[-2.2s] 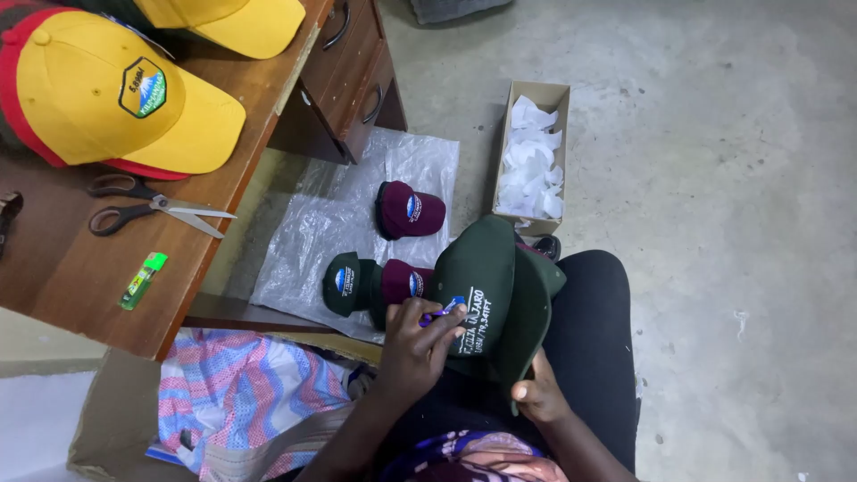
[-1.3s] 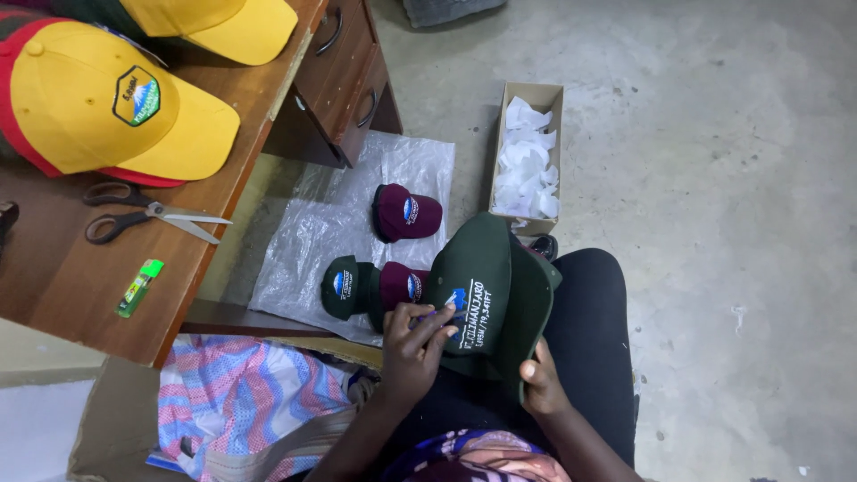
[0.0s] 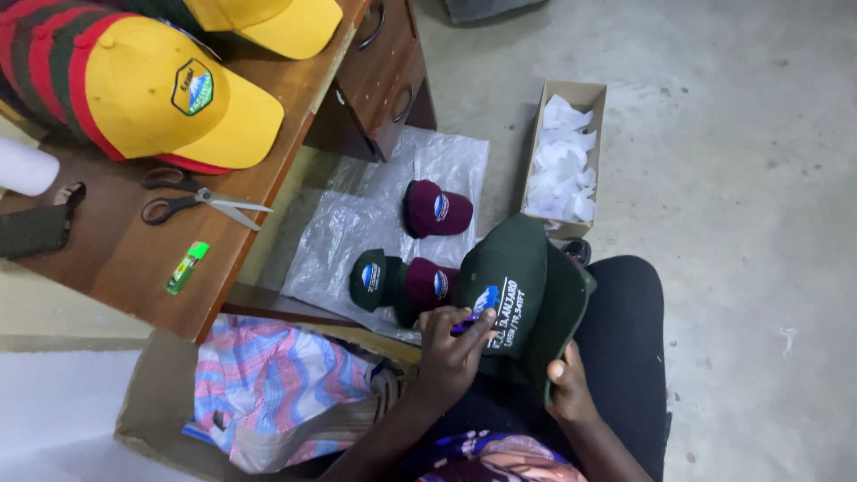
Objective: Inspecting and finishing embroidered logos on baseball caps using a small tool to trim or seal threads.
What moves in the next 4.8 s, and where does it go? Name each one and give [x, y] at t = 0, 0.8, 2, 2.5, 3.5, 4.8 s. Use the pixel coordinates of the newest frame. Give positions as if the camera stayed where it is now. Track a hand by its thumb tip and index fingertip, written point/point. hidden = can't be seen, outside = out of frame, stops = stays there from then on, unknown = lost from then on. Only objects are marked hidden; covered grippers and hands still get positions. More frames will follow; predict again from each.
left hand: [493, 331]/[494, 313] [481, 321]/[487, 310] [478, 329]/[486, 306] [478, 329]/[488, 306] [476, 321]/[480, 308] [481, 334]/[491, 312]
right hand: [551, 365]/[533, 319] [547, 371]/[536, 319] [544, 395]/[535, 323] stops

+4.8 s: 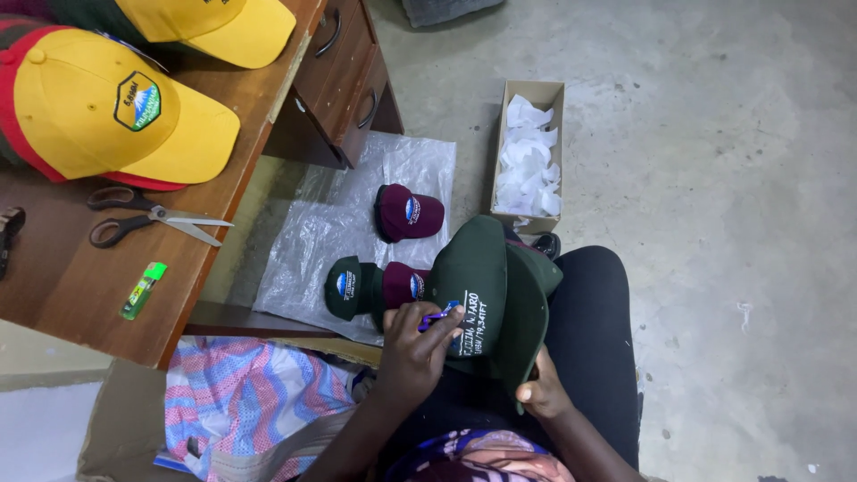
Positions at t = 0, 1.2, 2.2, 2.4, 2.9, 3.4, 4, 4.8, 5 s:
right hand: [517, 391]/[509, 322] [510, 398]/[501, 325] [508, 399]/[503, 323] [508, 400]/[502, 325] [508, 400]/[503, 326] [505, 402]/[498, 325] [503, 404]/[498, 322] [502, 417]/[495, 327] [507, 416]/[495, 332]

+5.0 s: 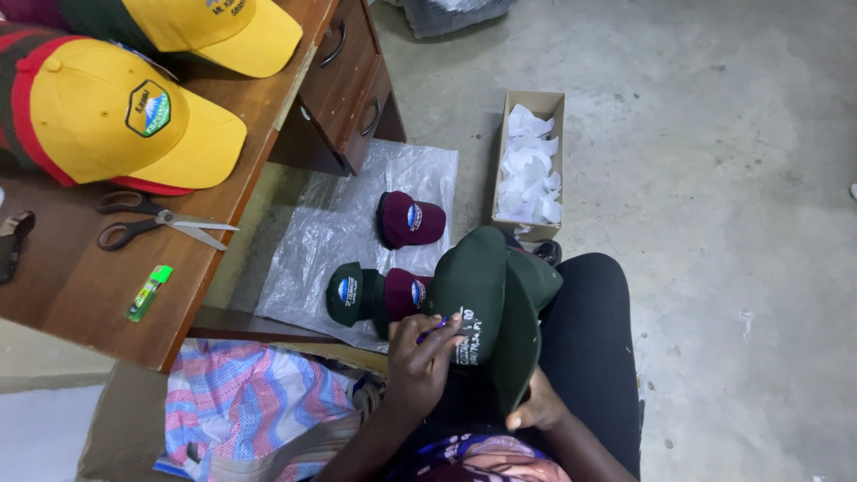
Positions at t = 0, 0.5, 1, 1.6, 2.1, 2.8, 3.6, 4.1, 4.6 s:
left hand: [457, 337]/[457, 317] [455, 329]/[451, 307] [451, 325]/[447, 302] [458, 337]/[461, 312] [453, 345]/[463, 317] [460, 340]/[466, 313] stops
right hand: [506, 421]/[494, 338] [508, 421]/[496, 336] [518, 393]/[510, 321] [515, 384]/[508, 312] [510, 385]/[508, 307] stops

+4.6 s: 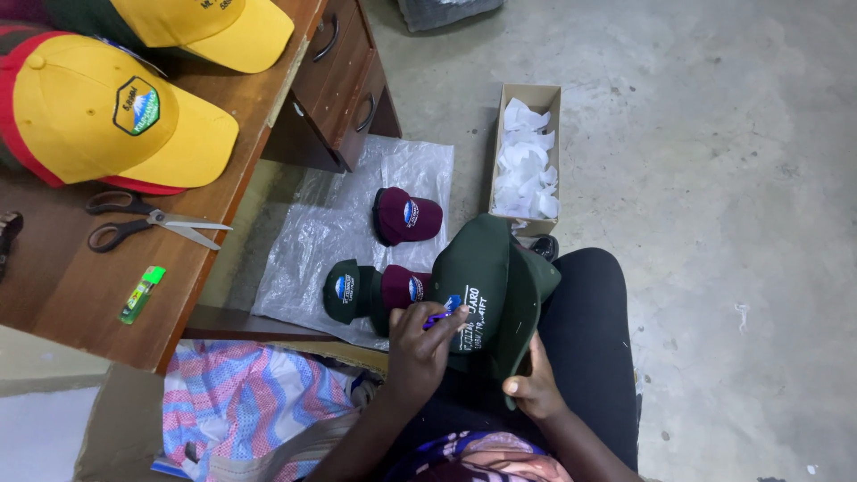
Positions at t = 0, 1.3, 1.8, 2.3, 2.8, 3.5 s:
dark green embroidered cap: [482, 297] [487, 297] [482, 299] [492, 293] [508, 299] [511, 300]
purple thread snips: [441, 316] hidden hidden [404, 352] [275, 340] [79, 321]
green lighter: [142, 293] [142, 293] [142, 293] [142, 293] [142, 293] [183, 296]
left hand: [457, 324]/[466, 309] [500, 424]/[503, 425] [453, 294]/[455, 255] [441, 351]/[447, 317] [110, 308]/[100, 294] [191, 302]/[181, 289]
right hand: [506, 384]/[509, 308] [537, 334]/[513, 309] [525, 342]/[505, 306] [562, 313]/[526, 294] [583, 319]/[557, 343] [548, 369]/[533, 325]

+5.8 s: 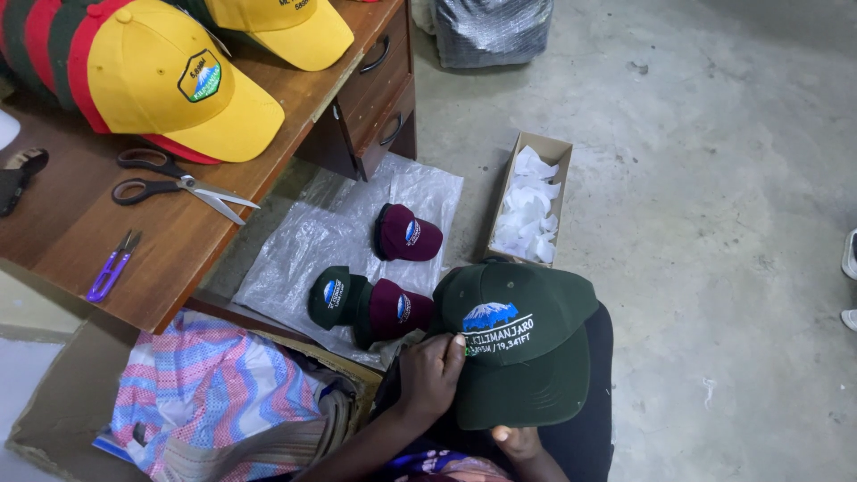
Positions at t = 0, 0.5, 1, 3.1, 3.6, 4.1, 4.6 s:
dark green embroidered cap: hidden hidden hidden [505, 343] [492, 343] [481, 337] [493, 344]
green lighter: [466, 351] [470, 352] [474, 354] hidden [441, 295] [477, 318] [401, 289]
left hand: [459, 338]/[452, 362] [462, 339]/[454, 363] [464, 339]/[454, 367] [469, 341]/[455, 364] [461, 302]/[466, 299] [489, 312]/[503, 296] [418, 284]/[431, 278]

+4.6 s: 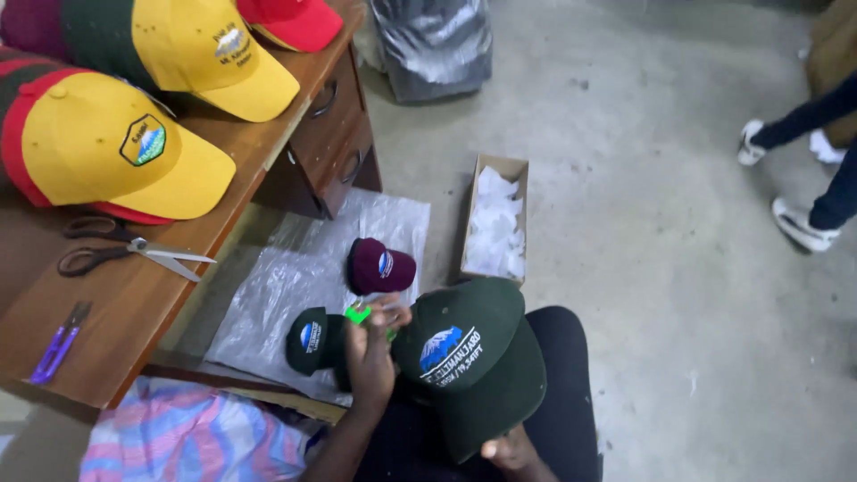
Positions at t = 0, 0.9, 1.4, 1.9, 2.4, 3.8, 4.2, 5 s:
dark green embroidered cap: [471, 361] [491, 361] [489, 362] [489, 362] [394, 275] [312, 336] stops
purple thread snips: [60, 343] [60, 343] [60, 343] [60, 343] [60, 343] hidden [51, 324] [422, 358]
green lighter: [367, 319] hidden hidden [406, 340] [379, 348] [138, 312] stops
left hand: [382, 312]/[397, 305] [431, 357]/[423, 391] [426, 352]/[422, 381] [418, 346]/[417, 353] [375, 345]/[380, 323] [96, 312]/[79, 313] [65, 326]/[52, 327] [431, 367]/[425, 360]
right hand: [477, 444]/[473, 397] [455, 461]/[448, 444] [453, 476]/[436, 467] [495, 479]/[478, 447] [438, 422]/[435, 373] [436, 412]/[429, 388] [449, 399]/[436, 381] [467, 363]/[467, 337]

